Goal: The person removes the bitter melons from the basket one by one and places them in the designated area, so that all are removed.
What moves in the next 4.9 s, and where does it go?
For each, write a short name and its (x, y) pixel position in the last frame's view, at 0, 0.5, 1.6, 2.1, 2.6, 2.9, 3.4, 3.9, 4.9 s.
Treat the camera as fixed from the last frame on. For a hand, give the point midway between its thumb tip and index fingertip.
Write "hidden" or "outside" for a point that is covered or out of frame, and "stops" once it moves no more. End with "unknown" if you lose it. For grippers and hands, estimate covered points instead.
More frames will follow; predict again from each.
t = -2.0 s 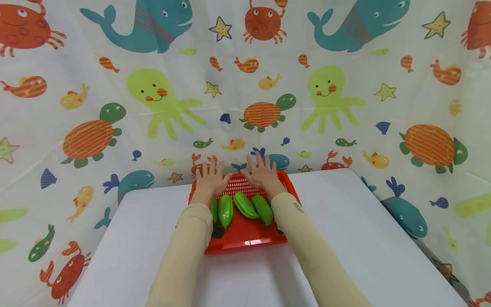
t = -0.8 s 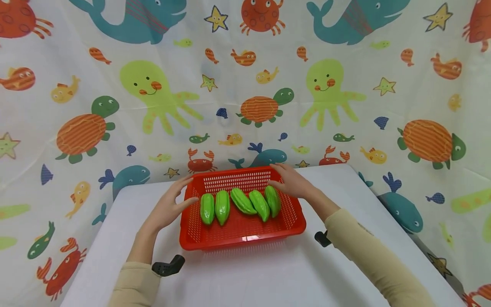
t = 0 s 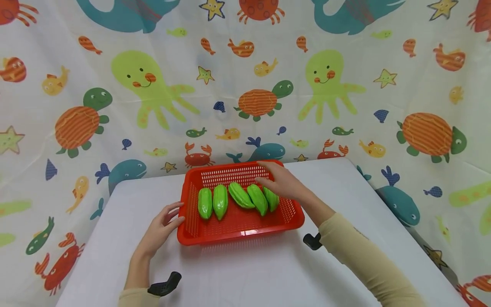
right hand: (252, 172) (240, 176) (195, 160) (189, 164) (189, 179) (196, 182) (195, 185) (195, 186) (195, 198)

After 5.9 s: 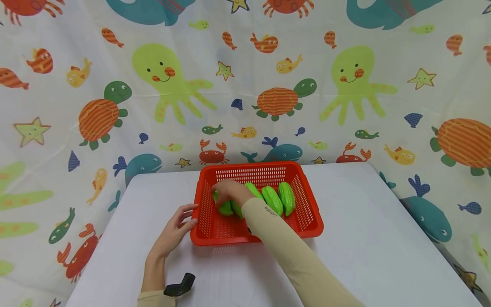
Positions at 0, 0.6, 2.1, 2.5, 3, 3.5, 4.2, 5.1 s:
green bitter melon: (222, 202) (223, 198) (226, 187) (232, 179) (249, 164) (274, 162) (301, 162) (318, 176)
right hand: (208, 201) (209, 196) (213, 183) (219, 174) (236, 158) (264, 154) (294, 154) (311, 169)

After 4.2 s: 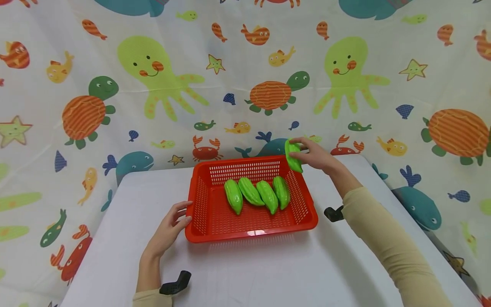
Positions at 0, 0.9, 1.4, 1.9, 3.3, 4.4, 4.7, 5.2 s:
green bitter melon: (293, 156) (311, 169) (317, 177) (318, 183) hidden (321, 180) stops
right hand: (286, 148) (303, 163) (309, 172) (310, 177) unknown

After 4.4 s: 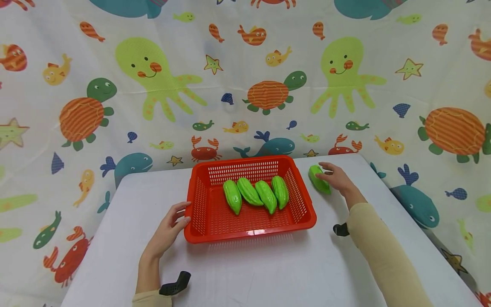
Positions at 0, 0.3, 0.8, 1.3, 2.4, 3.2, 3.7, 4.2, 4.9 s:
right hand: (314, 169) (315, 164) (308, 154) (296, 143) (263, 139) (242, 148) (234, 151) (229, 154) (222, 165)

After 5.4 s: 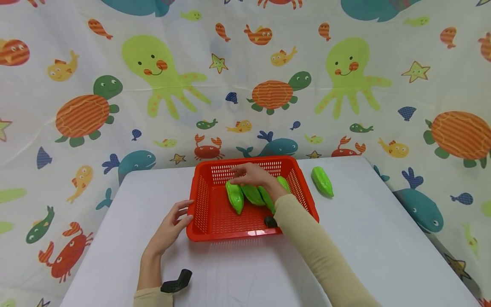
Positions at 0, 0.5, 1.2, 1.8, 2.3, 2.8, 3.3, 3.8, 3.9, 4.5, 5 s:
green bitter melon: (235, 196) (235, 196) (233, 198) (231, 200) (231, 199) (230, 198) (230, 192) (233, 175) (234, 174) (244, 164) (255, 158)
right hand: (225, 177) (226, 184) (222, 196) (219, 199) (219, 201) (219, 201) (218, 193) (223, 175) (224, 172) (234, 160) (245, 153)

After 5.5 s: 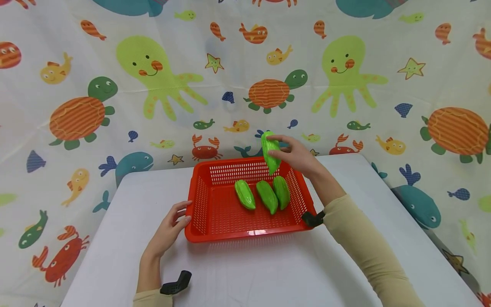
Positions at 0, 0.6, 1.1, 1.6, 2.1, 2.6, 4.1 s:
green bitter melon: (271, 152) (299, 154) (317, 156) (326, 166) (332, 173) (335, 179) (333, 180)
right hand: (264, 145) (294, 147) (313, 150) (323, 158) (328, 165) (330, 172) (328, 173)

